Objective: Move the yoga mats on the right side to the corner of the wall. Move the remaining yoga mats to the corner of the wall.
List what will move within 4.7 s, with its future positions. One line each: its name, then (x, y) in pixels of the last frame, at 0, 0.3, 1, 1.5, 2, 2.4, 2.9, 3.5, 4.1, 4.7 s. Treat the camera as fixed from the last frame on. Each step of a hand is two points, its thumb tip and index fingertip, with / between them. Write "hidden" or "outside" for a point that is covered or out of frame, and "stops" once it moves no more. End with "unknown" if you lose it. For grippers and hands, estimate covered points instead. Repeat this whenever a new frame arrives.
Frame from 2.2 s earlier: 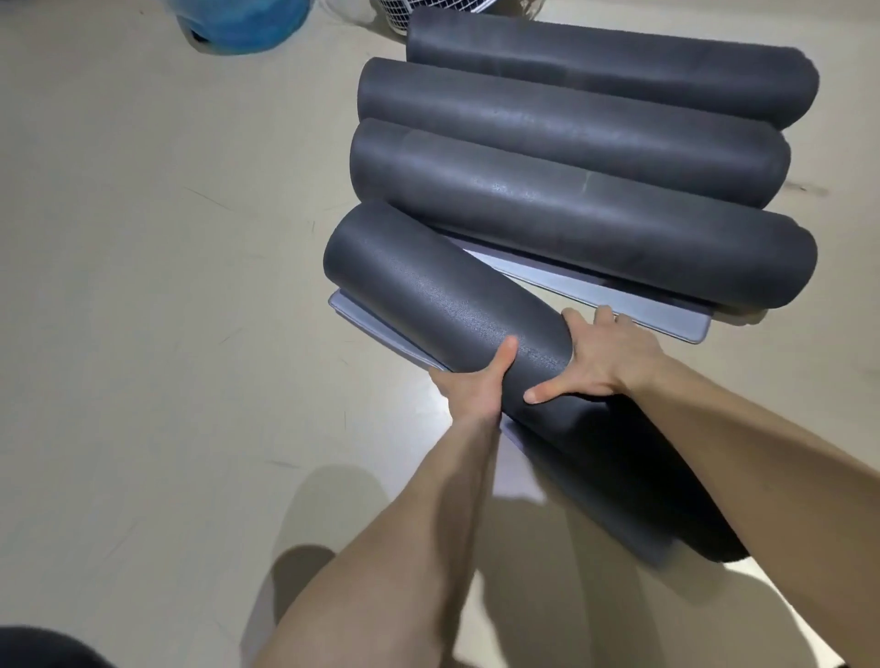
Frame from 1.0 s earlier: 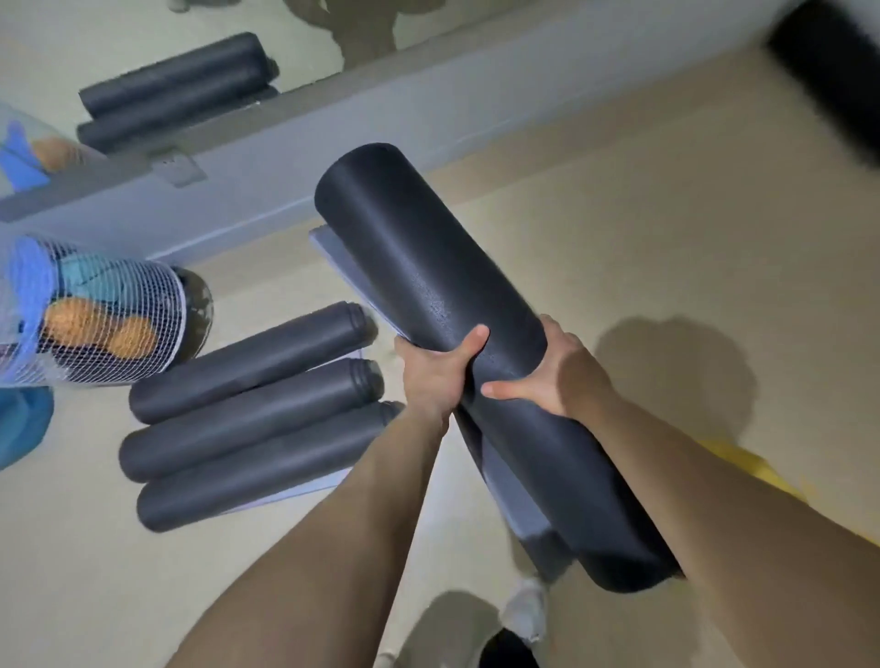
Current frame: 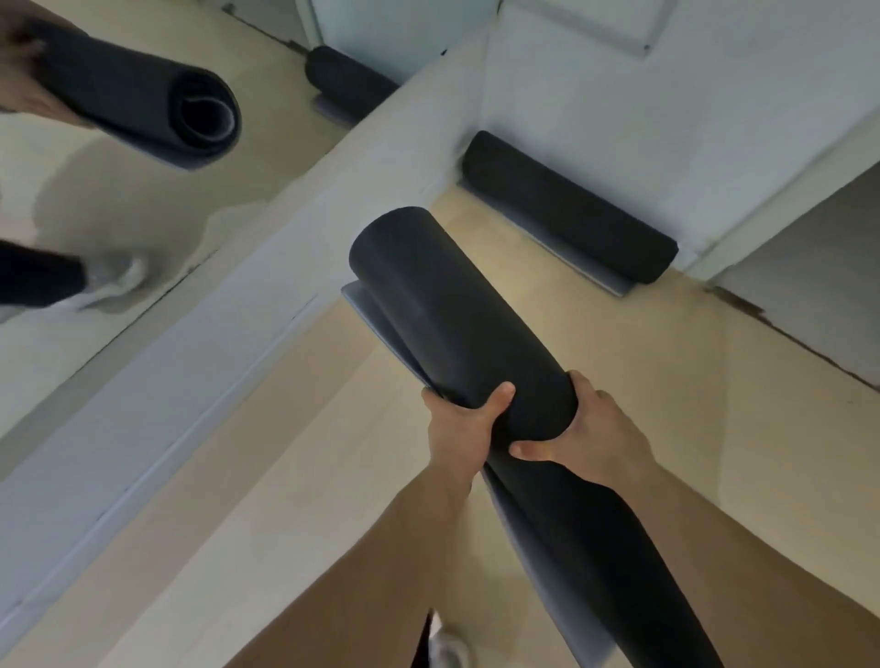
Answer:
rolled dark gray yoga mat: (529, 434) (543, 314) (536, 251) (521, 239) stops
left hand: (511, 383)/(454, 379) (531, 265)/(486, 275) (520, 228)/(501, 240) (493, 260)/(463, 268) (393, 580)/(355, 593) outside outside outside outside outside
right hand: (502, 449)/(556, 382) (527, 297)/(562, 269) (529, 249)/(547, 210) (521, 249)/(520, 230) (403, 523)/(378, 491) outside outside outside outside outside

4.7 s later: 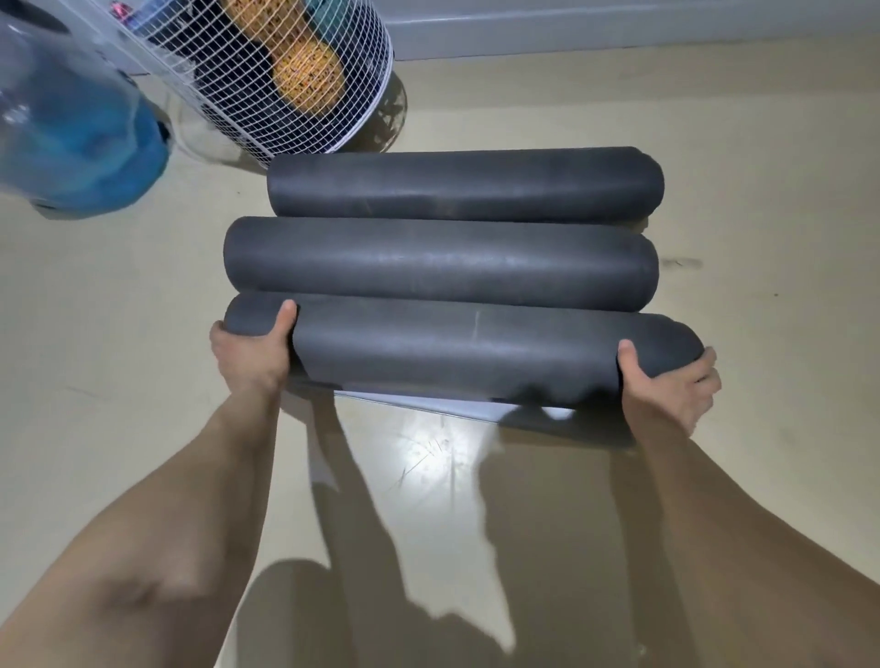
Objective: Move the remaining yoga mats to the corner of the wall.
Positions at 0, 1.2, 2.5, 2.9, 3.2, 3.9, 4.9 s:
rolled dark gray yoga mat: (461, 351) (461, 352) (313, 438) hidden hidden hidden outside
left hand: (290, 301)/(236, 325) (349, 364)/(349, 399) (392, 370)/(222, 407) unknown
right hand: (621, 339)/(699, 352) (486, 410)/(475, 303) outside/(475, 423) unknown

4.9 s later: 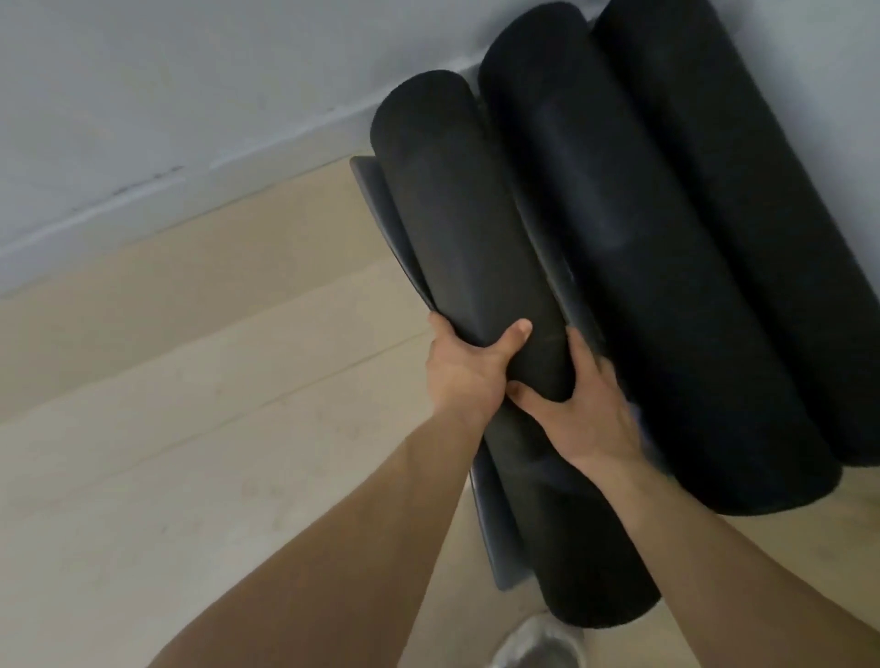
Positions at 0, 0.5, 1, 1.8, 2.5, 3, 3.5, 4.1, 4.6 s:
rolled dark gray yoga mat: (516, 358) (531, 296) (543, 286) stops
left hand: (525, 321)/(468, 317) (488, 323)/(422, 301) outside unknown
right hand: (505, 382)/(570, 323) (529, 376)/(570, 311) outside unknown

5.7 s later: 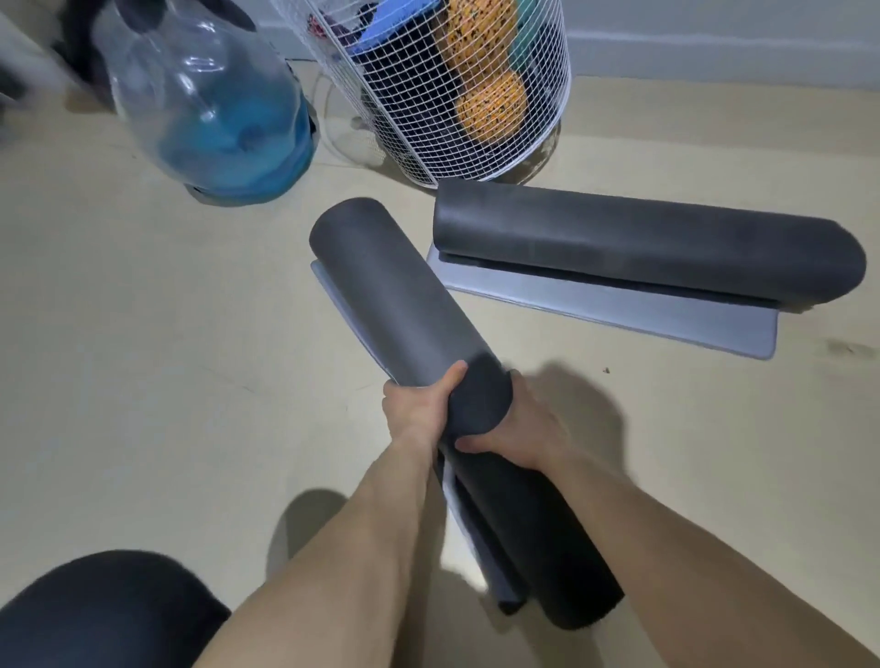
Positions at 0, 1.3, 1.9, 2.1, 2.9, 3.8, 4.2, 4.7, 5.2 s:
rolled dark gray yoga mat: (465, 406) outside outside outside outside outside outside outside hidden

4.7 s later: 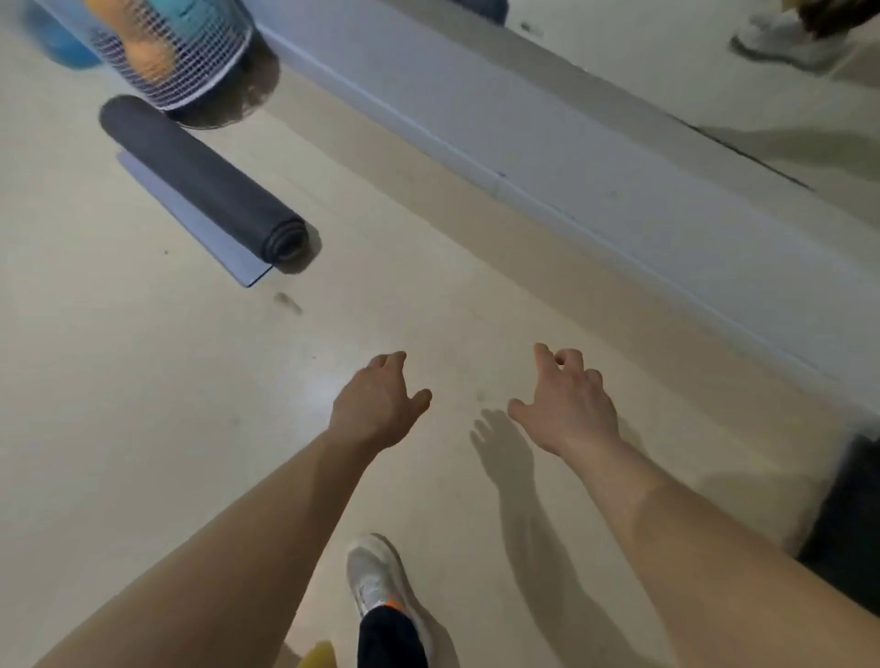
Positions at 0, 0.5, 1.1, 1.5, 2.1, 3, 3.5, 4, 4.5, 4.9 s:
rolled dark gray yoga mat: (204, 179) (204, 179) (204, 179) (204, 184) (206, 201) (186, 183) (188, 185) (190, 192) (153, 217) (99, 228)
left hand: (425, 384)/(398, 344) (61, 268)/(45, 250) (97, 132)/(98, 128) (165, 142)/(178, 125) (165, 147)/(178, 153) (116, 128)/(102, 117) (113, 140)/(96, 122) (125, 148)/(89, 117) (118, 183)/(123, 202) (67, 199)/(64, 194)
right hand: (511, 398)/(539, 346) (142, 236)/(171, 188) (168, 154)/(202, 150) (206, 153)/(234, 152) (198, 179)/(228, 183) (217, 223)/(257, 245) (207, 217)/(254, 241) (158, 206)/(196, 160) (95, 212)/(158, 185) (25, 216)/(115, 223)

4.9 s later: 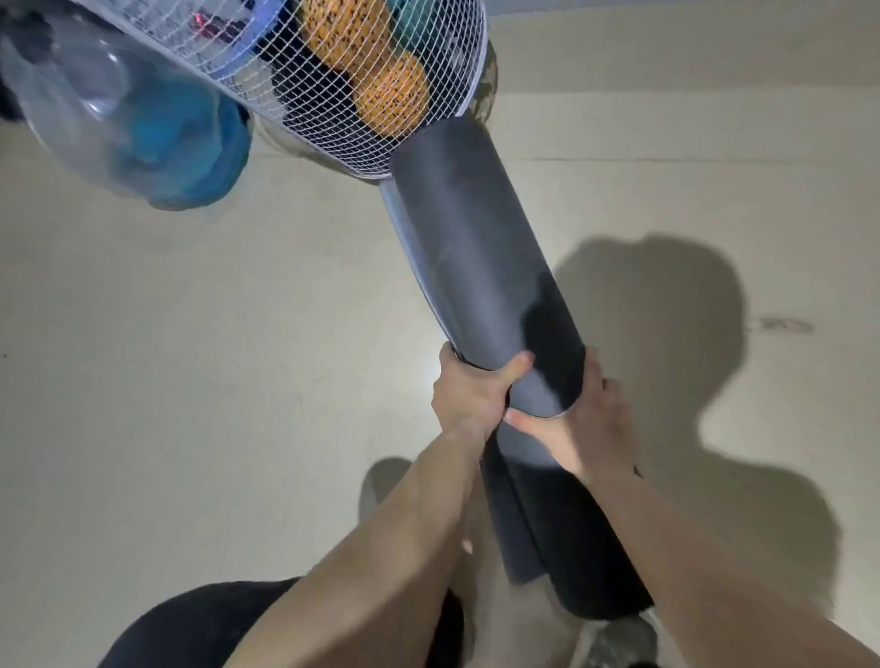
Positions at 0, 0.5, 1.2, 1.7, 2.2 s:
rolled dark gray yoga mat: (520, 369) hidden hidden hidden outside

